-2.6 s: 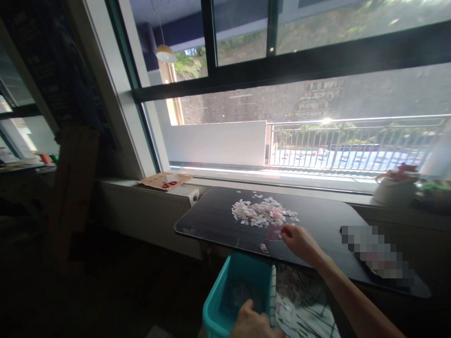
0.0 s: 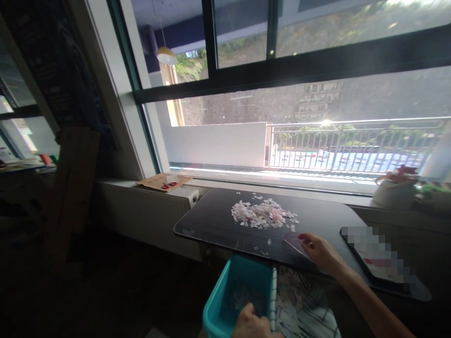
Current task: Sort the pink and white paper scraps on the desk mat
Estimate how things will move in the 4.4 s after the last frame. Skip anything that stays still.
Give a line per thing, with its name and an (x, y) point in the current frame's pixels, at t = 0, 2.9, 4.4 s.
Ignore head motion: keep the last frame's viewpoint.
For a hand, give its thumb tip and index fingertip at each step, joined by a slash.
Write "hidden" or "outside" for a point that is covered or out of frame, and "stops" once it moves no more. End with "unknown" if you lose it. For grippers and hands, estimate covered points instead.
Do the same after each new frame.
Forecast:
pink transparent protractor: (296, 243) (276, 224) (288, 243)
right hand: (302, 242)/(298, 239) (283, 230)/(278, 228) (296, 241)/(291, 241)

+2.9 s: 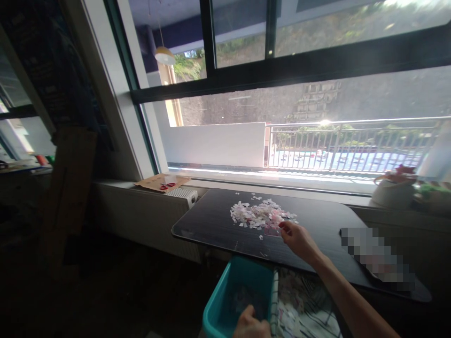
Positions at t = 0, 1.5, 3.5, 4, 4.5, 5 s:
pink transparent protractor: (276, 225) (287, 245) (271, 248) (270, 224) (276, 229) (276, 234)
teal plastic bin: hidden (235, 303) hidden hidden hidden (233, 293)
striped fabric basket: hidden (302, 310) hidden hidden hidden (298, 320)
right hand: (282, 231)/(277, 230) (295, 243)/(290, 243) (281, 246)/(279, 246) (276, 224)/(272, 226) (283, 229)/(277, 229) (283, 236)/(278, 235)

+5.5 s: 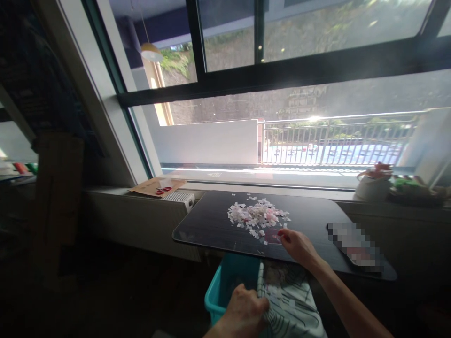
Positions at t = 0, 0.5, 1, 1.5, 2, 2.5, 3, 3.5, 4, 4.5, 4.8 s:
pink transparent protractor: (274, 238) (279, 245) (272, 235) (272, 236) (268, 234) (267, 234) (264, 244) (266, 238) (274, 231) (285, 235) (284, 234)
right hand: (284, 237)/(278, 236) (288, 245)/(282, 244) (282, 236)/(277, 234) (278, 239)/(274, 237) (273, 237)/(270, 235) (274, 237)/(270, 235) (272, 242)/(269, 241) (273, 240)/(270, 238) (282, 233)/(279, 233) (294, 237)/(289, 235) (291, 236)/(287, 234)

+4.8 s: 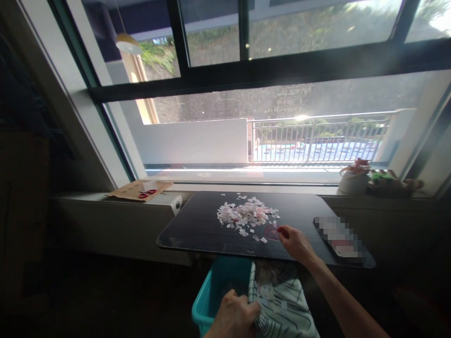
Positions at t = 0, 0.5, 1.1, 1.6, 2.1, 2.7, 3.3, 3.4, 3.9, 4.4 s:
pink transparent protractor: (273, 233) (276, 239) (268, 239) (269, 242) (268, 242) (266, 242) (265, 243) (265, 246) stops
teal plastic bin: (222, 291) (222, 294) (222, 294) (227, 294) (232, 292) (235, 293) (238, 293) stops
striped fabric basket: (281, 300) (282, 302) (281, 300) (287, 304) (291, 304) (293, 304) stops
left hand: (254, 333)/(254, 319) (255, 332)/(254, 320) (257, 335)/(254, 321) (262, 335)/(258, 322) (269, 334)/(263, 321) (274, 336)/(267, 321) (276, 335)/(269, 319) (276, 335)/(269, 319) (280, 337)/(270, 320) (277, 334)/(270, 321)
right hand: (281, 235)/(277, 233) (285, 240)/(280, 239) (280, 238)/(274, 235) (279, 240)/(274, 235) (278, 241)/(272, 237) (278, 241)/(273, 237) (278, 245)/(271, 240) (278, 246)/(271, 241) stops

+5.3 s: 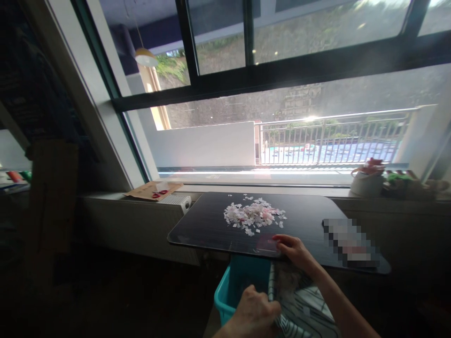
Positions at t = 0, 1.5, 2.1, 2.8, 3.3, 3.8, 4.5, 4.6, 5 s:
pink transparent protractor: (266, 245) (258, 231) (255, 235) (284, 238) (290, 254) (255, 230) (267, 240) (271, 243) (277, 245)
teal plastic bin: (242, 290) (235, 289) (234, 290) (226, 289) (228, 289) (228, 288) (220, 288) stops
striped fabric basket: (300, 301) (291, 298) (290, 300) (287, 301) (289, 304) (285, 297) (278, 297) stops
small white paper scrap: hidden (245, 236) (245, 236) (245, 236) (245, 236) (245, 236) (258, 248) (260, 250) (265, 253)
left hand: (276, 329)/(272, 317) (272, 331)/(268, 316) (270, 332)/(266, 315) (261, 317)/(258, 312) (264, 318)/(262, 311) (263, 322)/(260, 310) (254, 315)/(252, 311) (254, 314)/(251, 310) (252, 317)/(251, 308)
right hand: (277, 243)/(272, 240) (266, 232)/(262, 229) (264, 237)/(257, 234) (293, 240)/(288, 237) (299, 252)/(294, 250) (262, 231)/(258, 230) (274, 238)/(270, 239) (277, 240)/(274, 241) (285, 243)/(282, 245)

